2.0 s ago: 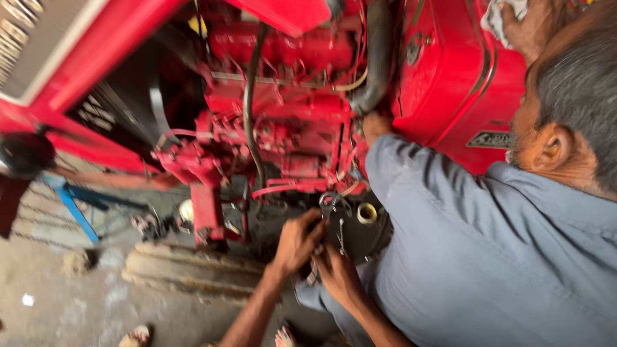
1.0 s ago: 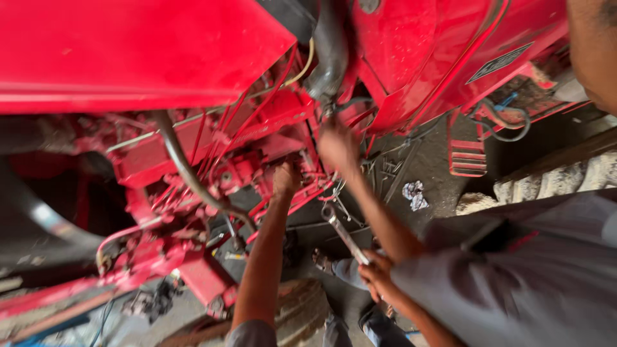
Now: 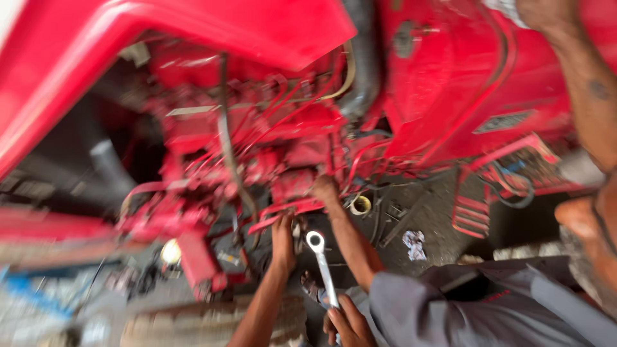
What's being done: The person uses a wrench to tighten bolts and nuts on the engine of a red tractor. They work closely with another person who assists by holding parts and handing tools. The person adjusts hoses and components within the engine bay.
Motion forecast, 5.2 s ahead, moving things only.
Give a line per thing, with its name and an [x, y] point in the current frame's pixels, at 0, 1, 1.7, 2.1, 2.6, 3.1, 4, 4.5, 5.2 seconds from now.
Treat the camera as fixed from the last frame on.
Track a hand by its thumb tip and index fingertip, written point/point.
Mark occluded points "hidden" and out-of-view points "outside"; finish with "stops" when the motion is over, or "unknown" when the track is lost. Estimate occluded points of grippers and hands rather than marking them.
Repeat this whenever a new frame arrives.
silver ratcheting combination wrench: [329, 284] outside [226, 340] outside [192, 337] [185, 318] [168, 211] [168, 183] [181, 212]
small metal socket tool: [298, 231] [165, 311] [190, 334] outside outside outside [177, 240] [184, 210] [197, 235]
long grey-brown hose: [226, 143] [226, 143] [226, 143] [226, 143] [226, 143] [226, 143] [226, 143] [244, 139] [199, 150]
left hand: [290, 213]/[299, 212] [149, 303]/[158, 289] outside/[234, 340] outside/[216, 343] [190, 325]/[195, 317] [174, 333]/[179, 326] [166, 220]/[171, 225] [174, 190]/[180, 198] [188, 224]/[194, 219]
right hand: [327, 299]/[319, 291] outside [223, 331]/[216, 322] [249, 317]/[247, 312] [204, 307]/[205, 290] [186, 291]/[188, 279] [245, 211]/[259, 195] [251, 204]/[252, 195] [232, 210]/[238, 206]

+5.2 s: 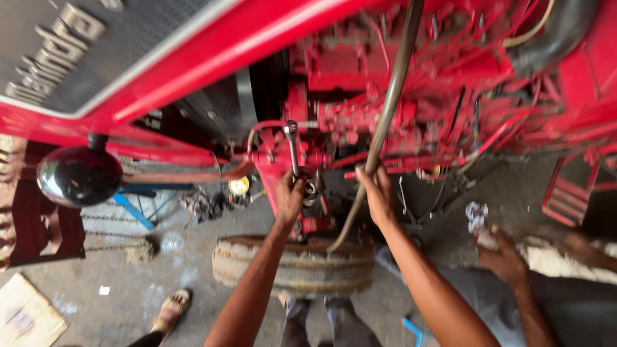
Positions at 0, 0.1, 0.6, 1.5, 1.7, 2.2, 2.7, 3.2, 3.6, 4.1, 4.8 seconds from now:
silver ratcheting combination wrench: [295, 165] [302, 186] [328, 225] [319, 237] [319, 254] [323, 242] [335, 250] [330, 269] [301, 287] [328, 289] [289, 314]
small metal socket tool: [309, 191] [312, 214] [338, 255] [329, 272] [330, 284] [338, 280] [343, 274] [319, 325] [289, 280] [309, 292] [249, 258]
long grey-brown hose: [390, 108] [388, 115] [398, 118] [385, 124] [385, 129] [390, 107] [377, 109] stops
left hand: [302, 179]/[307, 174] [307, 200]/[313, 193] [332, 241]/[335, 227] [327, 256]/[332, 253] [326, 270]/[333, 268] [336, 251]/[343, 248] [341, 250]/[349, 255] [325, 309]/[324, 303] [286, 261]/[297, 257] [304, 271]/[315, 265] [226, 219]/[239, 215]
right hand: [359, 172]/[363, 168] [356, 166]/[362, 172] [358, 168]/[362, 174] [370, 179]/[377, 178] [365, 185]/[370, 180] [352, 228]/[353, 218] [360, 242]/[354, 236] [331, 234]/[329, 238] [306, 253]/[303, 261] [325, 258]/[321, 262] [281, 329]/[272, 322]

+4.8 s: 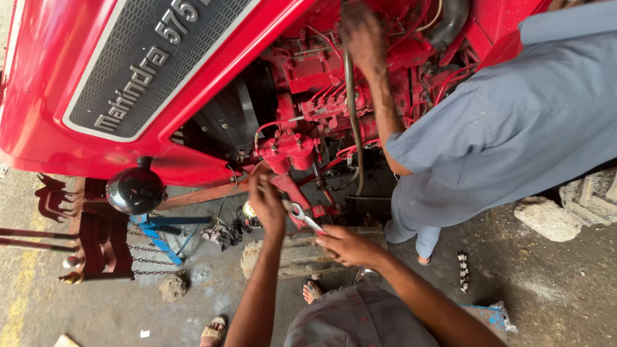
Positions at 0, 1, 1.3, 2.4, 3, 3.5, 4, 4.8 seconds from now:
silver ratcheting combination wrench: [323, 233] [367, 208] [368, 181] [310, 205] [317, 238] [341, 239] [388, 246] [442, 208]
small metal socket tool: [284, 204] [311, 227] [305, 262] hidden [339, 296] [335, 258] [352, 244] [365, 180]
left hand: [263, 176]/[271, 176] [299, 222]/[301, 216] [291, 261]/[284, 246] [293, 225]/[303, 199] [307, 241]/[329, 227] [323, 251]/[332, 245] [339, 233]/[347, 230] [363, 163]/[369, 166]
right hand: [319, 243]/[312, 244] [352, 200]/[348, 203] [350, 173]/[346, 177] [309, 222]/[315, 213] [312, 247]/[320, 233] [347, 254]/[342, 246] [391, 256]/[387, 259] [442, 217]/[431, 218]

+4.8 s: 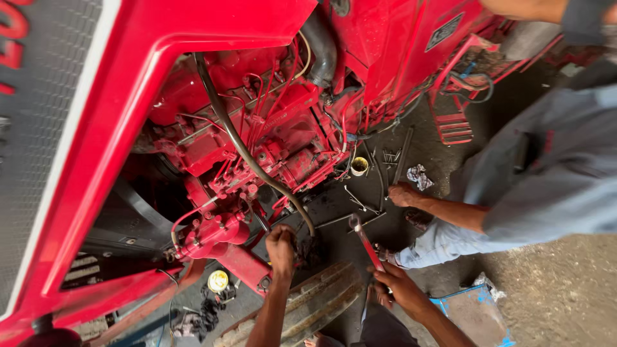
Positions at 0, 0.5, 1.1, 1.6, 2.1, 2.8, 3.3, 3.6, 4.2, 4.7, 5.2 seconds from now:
silver ratcheting combination wrench: [373, 256] [341, 172] hidden hidden [328, 125] [340, 151] [341, 156] [334, 141] [334, 145] [336, 147] [385, 227]
small metal socket tool: [294, 248] [316, 171] [320, 160] [319, 158] [319, 157] [319, 155] [320, 155] hidden hidden hidden hidden
left hand: [287, 230]/[293, 231] [310, 168]/[311, 165] [319, 148]/[320, 150] [317, 149]/[319, 148] [318, 150]/[320, 150] [318, 147]/[319, 147] [318, 147]/[319, 147] [318, 146]/[319, 146] [317, 149]/[318, 147] [320, 145]/[319, 140] [358, 203]/[360, 198]
right hand: [375, 268]/[367, 268] [350, 182]/[345, 176] [316, 125]/[313, 121] [329, 137]/[328, 132] [328, 132]/[327, 127] [338, 155]/[337, 153] [342, 162]/[340, 158] [329, 139]/[329, 135] [335, 147]/[331, 143] [336, 154]/[332, 151] [385, 225]/[381, 224]

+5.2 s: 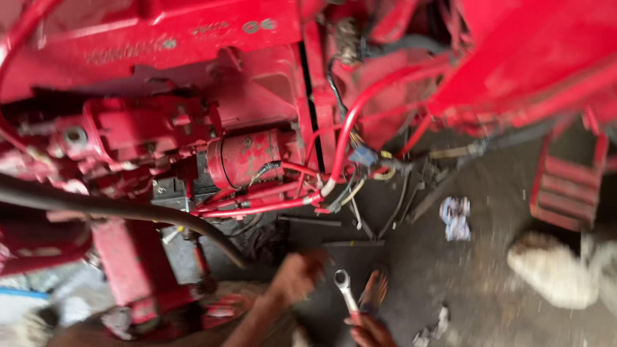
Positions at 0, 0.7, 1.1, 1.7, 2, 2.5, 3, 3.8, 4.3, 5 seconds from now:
silver ratcheting combination wrench: [356, 316] [322, 200] [315, 192] [319, 200] [318, 202] [318, 200] [317, 200] [315, 200] [315, 199] [301, 196]
left hand: [320, 260]/[328, 251] [304, 154]/[306, 157] [306, 155]/[305, 152] [305, 150]/[304, 147] [302, 147]/[300, 143] [300, 144]/[298, 140] [303, 143]/[300, 137] [300, 143]/[298, 140] [301, 142]/[297, 138] [294, 136]/[297, 135]
right hand: [357, 315]/[352, 303] [317, 203]/[313, 198] [308, 197]/[307, 191] [311, 202]/[312, 193] [312, 204]/[310, 194] [315, 201]/[312, 190] [314, 200]/[311, 191] [311, 200]/[309, 189] [312, 200]/[309, 189] [304, 184]/[298, 178]

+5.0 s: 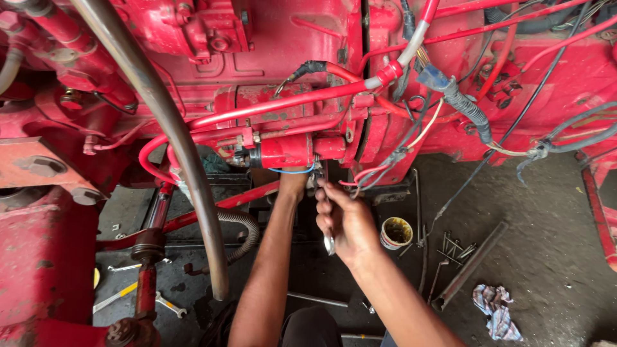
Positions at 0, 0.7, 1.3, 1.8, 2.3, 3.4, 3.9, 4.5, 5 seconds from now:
silver ratcheting combination wrench: [326, 212] [331, 207] [321, 192] [325, 199] [337, 202] [329, 166] [329, 171] [340, 189] [330, 180]
small metal socket tool: [313, 179] [310, 178] [310, 180] [313, 178] [316, 175] [320, 168] [317, 168] [315, 164] [317, 163]
left hand: [309, 153]/[312, 155] [309, 157]/[310, 156] [313, 158]/[311, 154] [310, 155]/[310, 151] [314, 153]/[315, 152] [319, 144]/[318, 138] [316, 145]/[316, 142] [311, 142]/[312, 143] [312, 143]/[311, 137]
right hand: [333, 189]/[322, 185] [320, 209]/[316, 214] [314, 187]/[316, 182] [318, 195]/[323, 198] [328, 203]/[333, 191] [327, 174]/[332, 170] [327, 182]/[326, 174] [336, 192]/[340, 189] [326, 179]/[332, 178]

